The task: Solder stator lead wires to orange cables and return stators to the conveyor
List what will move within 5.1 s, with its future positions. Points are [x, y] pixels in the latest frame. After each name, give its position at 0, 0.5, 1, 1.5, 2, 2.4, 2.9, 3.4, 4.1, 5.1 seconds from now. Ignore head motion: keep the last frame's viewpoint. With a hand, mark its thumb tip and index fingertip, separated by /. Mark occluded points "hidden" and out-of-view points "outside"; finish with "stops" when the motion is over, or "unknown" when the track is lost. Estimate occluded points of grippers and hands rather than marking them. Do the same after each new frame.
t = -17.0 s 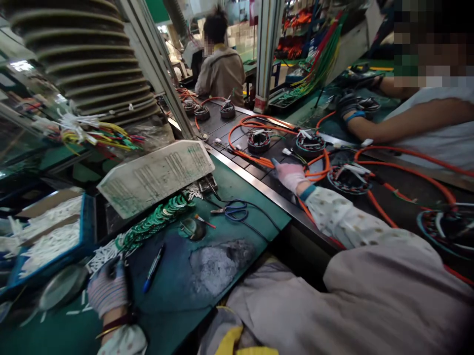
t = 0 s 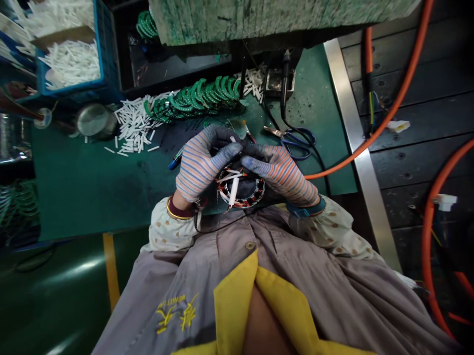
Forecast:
black soldering iron: [285, 87] [285, 87] [304, 85] [262, 156] [271, 179] [267, 177] [262, 154] [269, 171] [268, 172] [257, 150]
left hand: [250, 140]/[238, 145] [245, 159]/[247, 152] [240, 149]/[236, 151] [240, 141]/[236, 144] [238, 143]/[229, 145] [233, 146]/[227, 145] [232, 145]/[224, 144] [231, 141]/[224, 145] [230, 142]/[224, 144] [232, 140]/[228, 141]
right hand: [239, 159]/[232, 163] [265, 160]/[262, 144] [283, 93]/[272, 99] [250, 148]/[243, 136] [253, 188]/[250, 177] [260, 186]/[252, 174] [254, 150]/[246, 136] [262, 176]/[254, 172] [265, 180]/[254, 175] [244, 148]/[239, 136]

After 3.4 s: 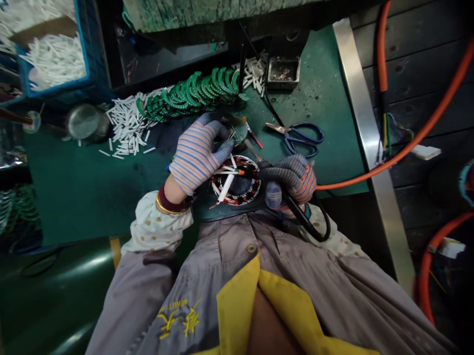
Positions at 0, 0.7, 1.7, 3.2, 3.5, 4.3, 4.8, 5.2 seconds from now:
black soldering iron: [272, 176] [272, 177] [258, 150] [255, 145] [266, 151] [268, 167] [270, 165] [268, 156]
left hand: [230, 142]/[223, 146] [229, 142]/[223, 145] [231, 140]/[227, 142] [229, 137]/[227, 141] [227, 132]/[224, 133] [225, 137]/[222, 138] stops
right hand: [265, 180]/[255, 174] [268, 185]/[255, 178] [244, 149]/[239, 135] [242, 146]/[237, 131] [254, 154]/[247, 147] [264, 181]/[253, 173] [264, 178]/[252, 173] [268, 168]/[252, 167]

